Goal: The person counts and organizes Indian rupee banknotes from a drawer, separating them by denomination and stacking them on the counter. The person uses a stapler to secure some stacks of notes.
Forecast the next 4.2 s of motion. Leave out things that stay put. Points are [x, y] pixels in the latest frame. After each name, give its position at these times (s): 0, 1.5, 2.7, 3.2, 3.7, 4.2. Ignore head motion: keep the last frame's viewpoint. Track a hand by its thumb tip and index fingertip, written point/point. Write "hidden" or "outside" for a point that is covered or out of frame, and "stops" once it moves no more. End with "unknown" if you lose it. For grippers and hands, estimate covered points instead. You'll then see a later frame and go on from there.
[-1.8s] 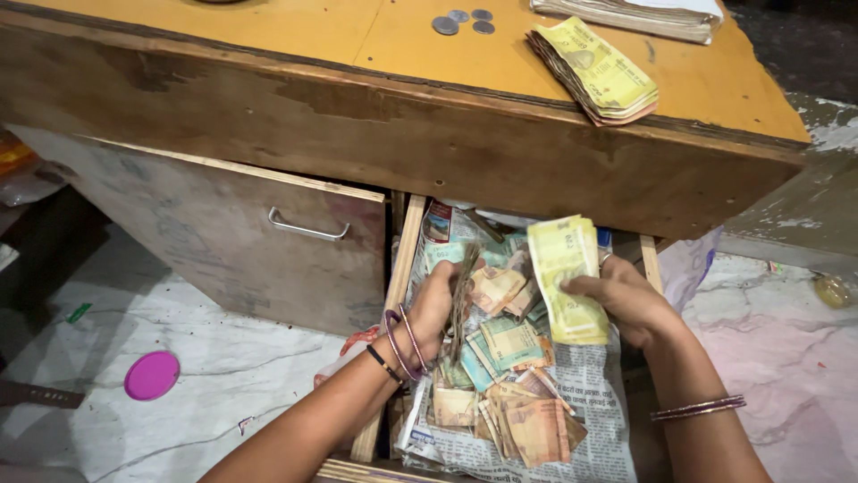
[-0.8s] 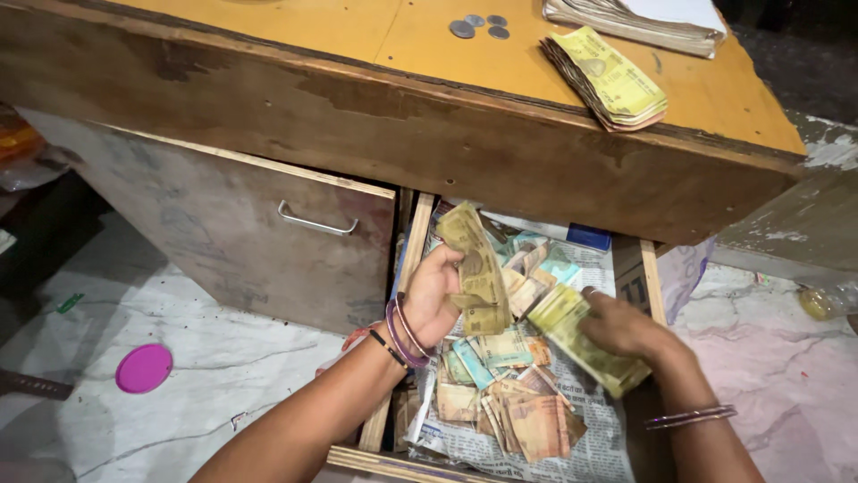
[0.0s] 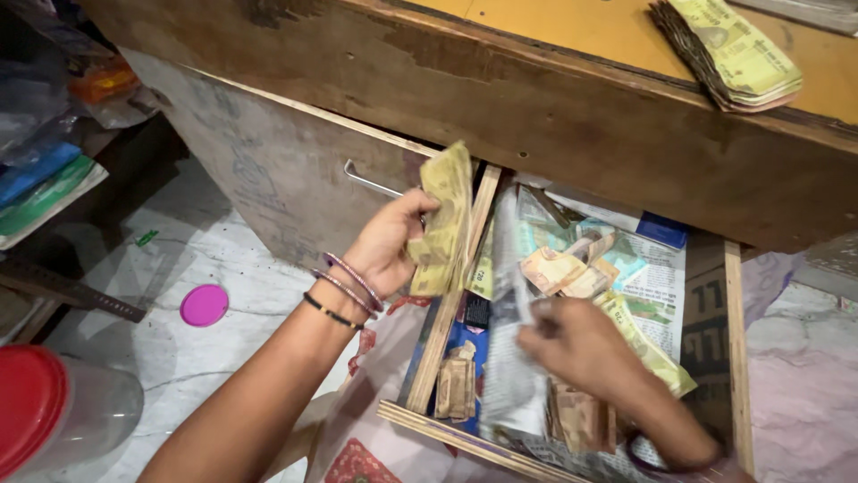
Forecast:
thick stack of yellow 20-rupee notes: [442, 221] [584, 396] [537, 374] [552, 301] [536, 275] [576, 302]
pair of loose yellow 20-rupee notes: [481, 275] [481, 275] [676, 334] [675, 227] [677, 250] [681, 282]
newspaper sheet: [516, 356] [565, 317] [551, 308] [634, 351] stops
left hand: [433, 203]/[457, 203] [571, 385]/[574, 351] [535, 354]/[539, 318] [554, 282]/[568, 274] [532, 250]/[519, 212] [576, 292]/[592, 274]
right hand: [526, 340]/[531, 339] [509, 234]/[491, 201] [697, 298]/[711, 281] [697, 272]/[702, 267] [701, 269]/[689, 253] [704, 277]/[678, 267]

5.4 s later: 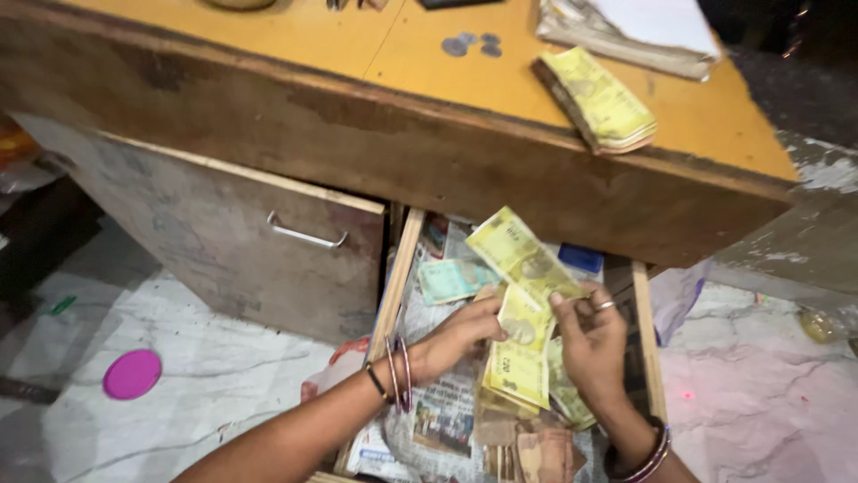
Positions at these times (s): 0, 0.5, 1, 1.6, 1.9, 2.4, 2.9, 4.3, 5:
thick stack of yellow 20-rupee notes: [520, 346] [480, 322] [475, 304] [489, 303] [501, 293] [493, 53] [437, 55] stops
pair of loose yellow 20-rupee notes: [526, 262] [531, 263] [491, 298] hidden hidden hidden hidden hidden hidden
left hand: [498, 335]/[526, 312] [469, 308]/[458, 270] [462, 291]/[449, 253] [485, 288]/[467, 263] [475, 291]/[492, 239] [430, 29]/outside [413, 83]/[406, 29] [405, 82]/[412, 1] [381, 67]/[383, 6]
right hand: [557, 302]/[564, 292] [556, 304]/[555, 290] [491, 344]/[493, 336] [490, 343]/[491, 338] [504, 331]/[556, 284] [495, 73]/[508, 44] [440, 86]/[468, 45] [436, 93]/[458, 36] [438, 91]/[463, 58]

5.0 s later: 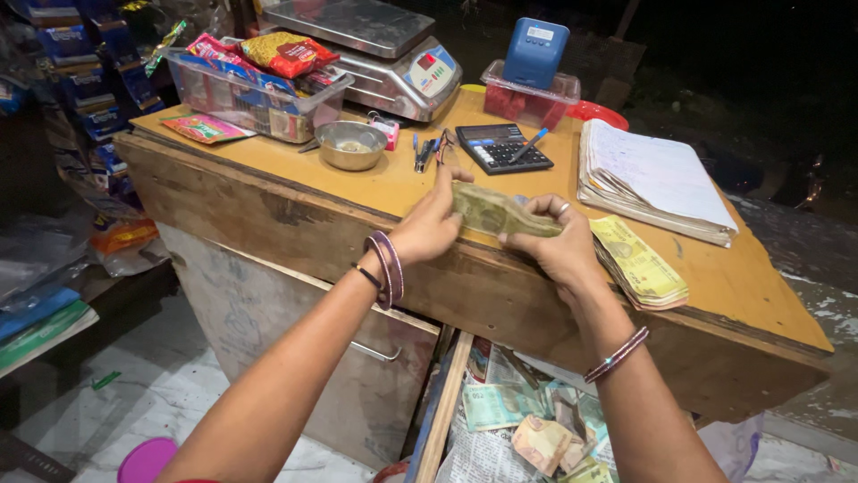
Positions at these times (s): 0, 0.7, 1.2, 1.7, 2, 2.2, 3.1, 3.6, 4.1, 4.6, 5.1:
thick stack of yellow 20-rupee notes: [503, 213] [502, 213] [506, 215] [517, 222] [520, 224] [517, 223] [517, 219] [511, 212] [569, 362] [571, 422] [531, 358]
left hand: [458, 215]/[465, 175] [459, 207]/[465, 175] [484, 227]/[487, 177] [497, 202]/[503, 190] [498, 206]/[505, 189] [498, 206]/[504, 191] [500, 203]/[513, 193] [489, 203]/[505, 188] [528, 359]/[542, 309] [540, 431]/[526, 347] [501, 320]/[501, 309]
right hand: [503, 238]/[523, 215] [511, 229]/[520, 204] [506, 236]/[529, 212] [519, 251]/[578, 209] [513, 244]/[581, 203] [508, 246]/[581, 205] [519, 236]/[532, 208] [521, 227]/[534, 214] [534, 360]/[531, 313] [562, 408]/[536, 381] [537, 388]/[534, 380]

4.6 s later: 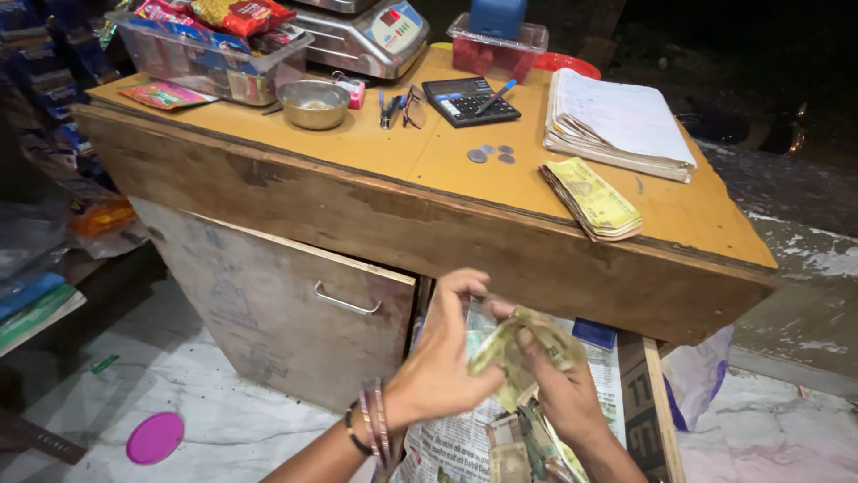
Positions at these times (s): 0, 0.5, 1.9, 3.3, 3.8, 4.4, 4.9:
thick stack of yellow 20-rupee notes: [526, 349] [490, 295] [456, 162] [467, 163] [387, 204] [250, 253] [143, 321]
left hand: [495, 358]/[478, 280] [455, 257]/[455, 248] [418, 154]/[418, 133] [422, 158]/[422, 127] [375, 197]/[390, 188] [219, 232]/[254, 227] [153, 301]/[182, 294]
right hand: [520, 339]/[496, 317] [499, 325]/[497, 319] [465, 170]/[462, 152] [467, 167]/[467, 143] [402, 208]/[393, 186] [273, 265]/[271, 235] unknown

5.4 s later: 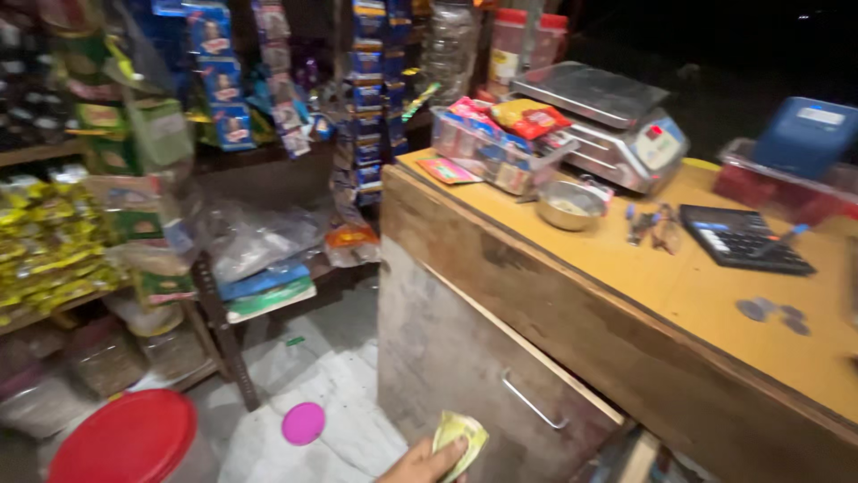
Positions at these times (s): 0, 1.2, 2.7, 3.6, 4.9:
thick stack of yellow 20-rupee notes: [459, 443] outside outside outside outside
blue and metal stapler: [638, 224] [633, 214] outside outside outside
left hand: [461, 443]/[467, 463] outside outside outside outside
right hand: [593, 460]/[585, 448] [646, 229]/[654, 226] outside outside outside

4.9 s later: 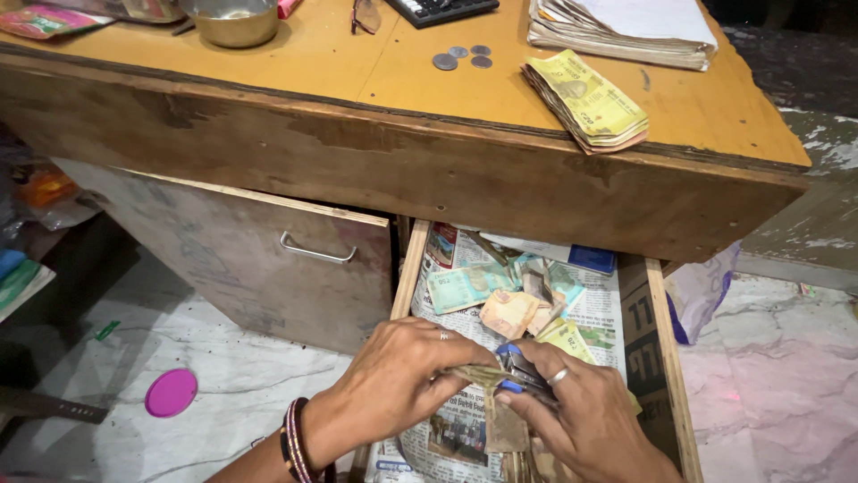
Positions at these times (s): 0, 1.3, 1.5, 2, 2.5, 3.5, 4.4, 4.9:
thick stack of yellow 20-rupee notes: [476, 374] [474, 359] [459, 364] [462, 388] [464, 391] [432, 122] [382, 51] [362, 53]
blue and metal stapler: [524, 374] [521, 370] [587, 343] [571, 340] [572, 340] [586, 340] [587, 336] [602, 331]
left hand: [462, 386]/[485, 359] [491, 386]/[512, 343] [486, 372]/[478, 351] [499, 382]/[485, 370] [497, 378]/[492, 369] [409, 107]/[415, 55] [392, 76]/[396, 40] [576, 72]/[567, 28]
right hand: [507, 398]/[517, 348] [514, 392]/[527, 355] [539, 364]/[554, 336] [522, 365]/[529, 329] [526, 364]/[528, 329] [561, 333]/[558, 330] [562, 335]/[551, 329] [578, 325]/[571, 322]

